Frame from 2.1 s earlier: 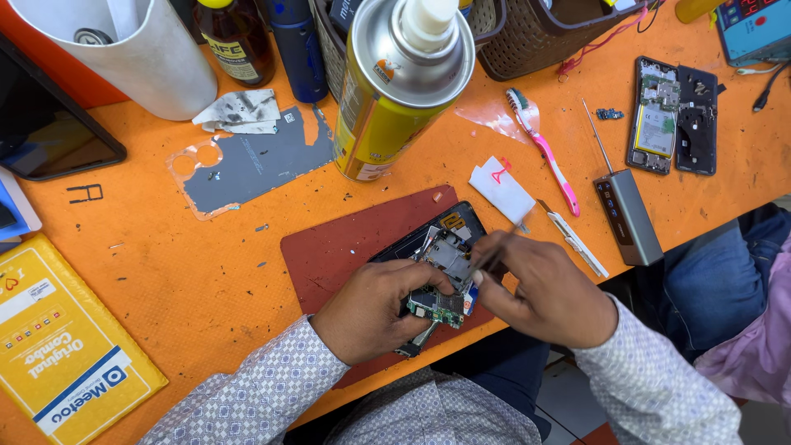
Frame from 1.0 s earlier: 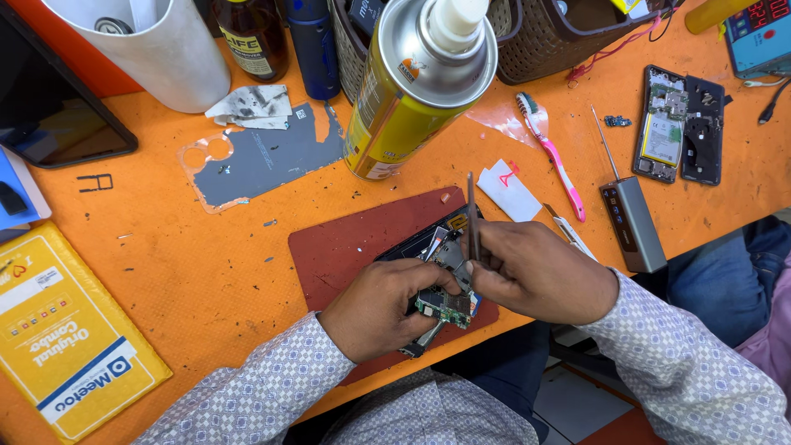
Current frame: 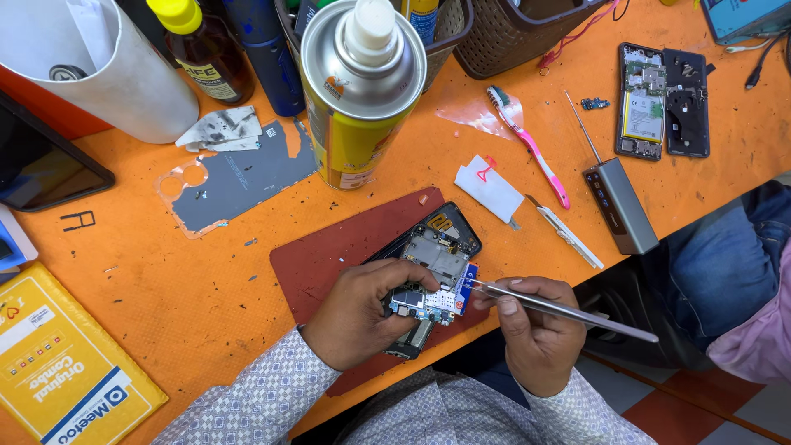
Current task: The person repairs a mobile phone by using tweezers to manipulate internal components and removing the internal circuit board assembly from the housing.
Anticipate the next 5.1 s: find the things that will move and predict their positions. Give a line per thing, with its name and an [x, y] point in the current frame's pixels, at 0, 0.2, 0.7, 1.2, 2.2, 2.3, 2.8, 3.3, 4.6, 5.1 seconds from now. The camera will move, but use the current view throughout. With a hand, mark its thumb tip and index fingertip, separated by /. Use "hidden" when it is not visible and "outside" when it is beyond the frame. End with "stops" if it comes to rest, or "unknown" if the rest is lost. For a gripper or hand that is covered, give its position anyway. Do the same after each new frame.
metal tweezers: [562, 311] [557, 317] [519, 350] [489, 349] [477, 352] [477, 352] [517, 320] [541, 286] [548, 276] [547, 271]
left hand: [420, 322]/[428, 287] [421, 321]/[429, 286] [417, 311]/[429, 278] [417, 303]/[427, 270] [415, 304]/[428, 268] [414, 304]/[427, 268] [418, 308]/[430, 274] [411, 319]/[419, 286] [411, 312]/[426, 281] [411, 313]/[426, 280]
right hand: [506, 299]/[516, 285] [499, 302]/[512, 287] [470, 300]/[491, 301] [455, 299]/[472, 301] [448, 306]/[463, 298] [448, 306]/[463, 299] [483, 294]/[496, 280] [505, 281]/[492, 264] [501, 278]/[494, 265] [503, 273]/[493, 262]

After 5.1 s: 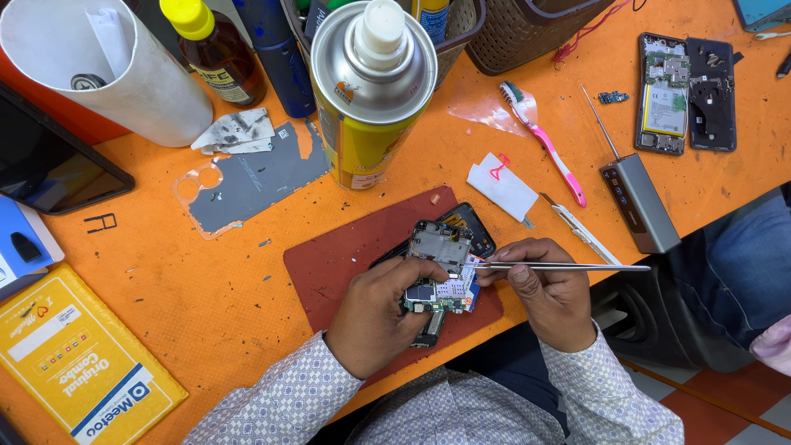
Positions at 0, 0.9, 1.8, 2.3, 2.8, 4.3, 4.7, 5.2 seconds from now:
metal tweezers: [562, 267] [562, 265] [502, 222] stops
gray phone inner frame: [434, 269] [433, 269] [437, 271] [440, 272] [440, 276] [441, 285] stops
green circuit board: [438, 297] [437, 296] [437, 301] [437, 303] [437, 308] [434, 316] stops
left hand: [423, 309]/[438, 276] [424, 310]/[437, 277] [424, 314]/[440, 282] [424, 315]/[443, 284] [429, 317]/[444, 289] [438, 326]/[452, 299] [438, 325]/[452, 299] [429, 325]/[450, 299]
right hand: [517, 270]/[506, 258] [527, 269]/[512, 260] [487, 274]/[494, 266] [475, 287]/[475, 274] [476, 300]/[473, 290] [475, 307]/[478, 295] [471, 307]/[477, 295] [472, 313]/[477, 299]

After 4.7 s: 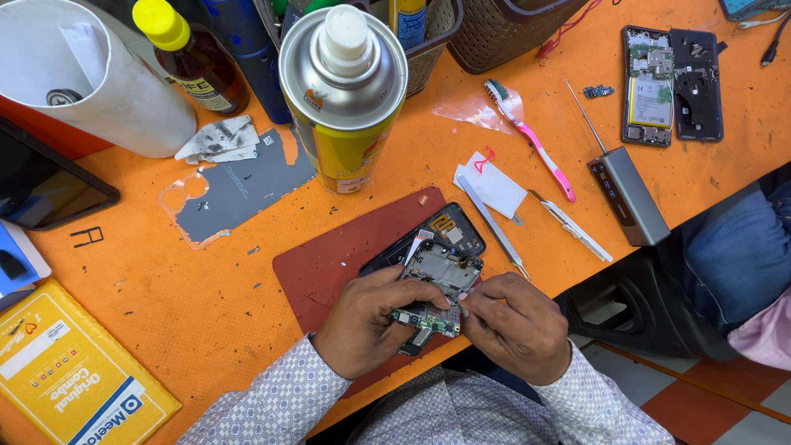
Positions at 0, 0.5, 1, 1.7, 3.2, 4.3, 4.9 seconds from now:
left hand: [430, 327]/[443, 301] [421, 327]/[441, 300] [417, 329]/[439, 304] [411, 333]/[439, 308] [414, 333]/[440, 309] [415, 330]/[440, 309] [418, 336]/[441, 313]
right hand: [463, 307]/[468, 296] [464, 313]/[469, 299] [465, 318]/[466, 306] [463, 320]/[465, 307] [460, 325]/[464, 309] stops

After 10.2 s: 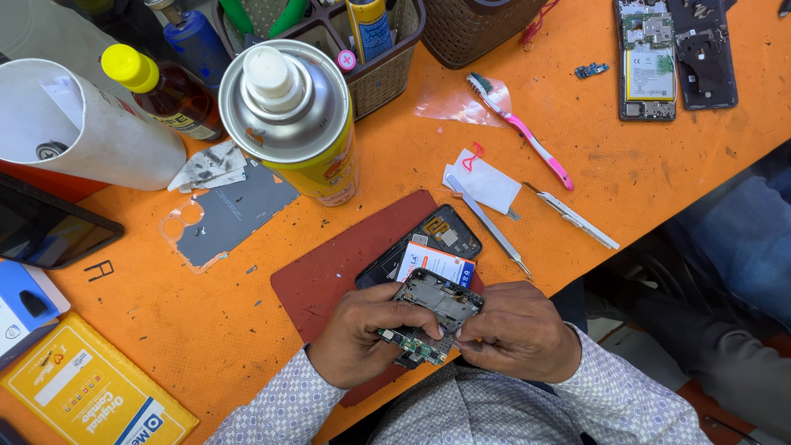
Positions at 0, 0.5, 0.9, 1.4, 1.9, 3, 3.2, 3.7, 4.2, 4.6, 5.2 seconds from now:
gray phone inner frame: [431, 311] [431, 312] [431, 312] [432, 311] [431, 311] [428, 314] [437, 331] [437, 366] [442, 382] [446, 375] [452, 377]
green circuit board: [418, 344] [418, 344] [418, 344] [417, 343] [417, 344] [435, 297] [441, 320] [452, 336] [458, 402] [467, 377] [468, 346]
left hand: [417, 344]/[437, 326] [420, 344]/[438, 327] [421, 345]/[439, 328] [420, 345]/[438, 328] [419, 344]/[439, 328] [422, 326]/[408, 232] [406, 344]/[424, 248] [410, 334]/[426, 287] [421, 348]/[425, 316] [436, 352]/[426, 308] [445, 365]/[431, 308]
right hand: [456, 343]/[467, 335] [458, 342]/[464, 334] [458, 346]/[464, 333] [454, 348]/[460, 334] [453, 346]/[456, 332] [466, 313]/[474, 298] [477, 329]/[479, 315] [485, 352]/[493, 343] [478, 404]/[488, 398] [496, 366]/[507, 355] [508, 341]/[507, 321]

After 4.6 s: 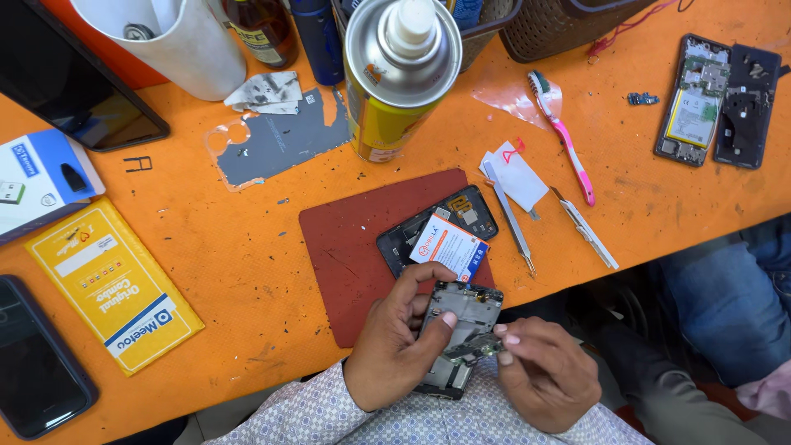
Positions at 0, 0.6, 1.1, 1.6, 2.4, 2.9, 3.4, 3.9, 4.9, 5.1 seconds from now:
green circuit board: [470, 347] [476, 321] [477, 320] [471, 342] [464, 359] [457, 365] [454, 368] [478, 350] [474, 319] [477, 313]
left hand: [450, 318]/[449, 276] [458, 330]/[457, 277] [455, 334]/[454, 281] [450, 316]/[448, 298] [444, 310]/[461, 286] [441, 308]/[457, 292] [455, 323]/[458, 294] [460, 325]/[462, 293] [457, 339]/[448, 314] [458, 339]/[444, 314]
right hand: [497, 344]/[513, 335] [514, 325]/[518, 307] [518, 324]/[519, 312] [509, 339]/[516, 331] [472, 367]/[464, 324] [467, 379]/[458, 334] [468, 385]/[457, 336] [492, 351]/[496, 330] [494, 325]/[497, 305] [491, 320]/[501, 289]

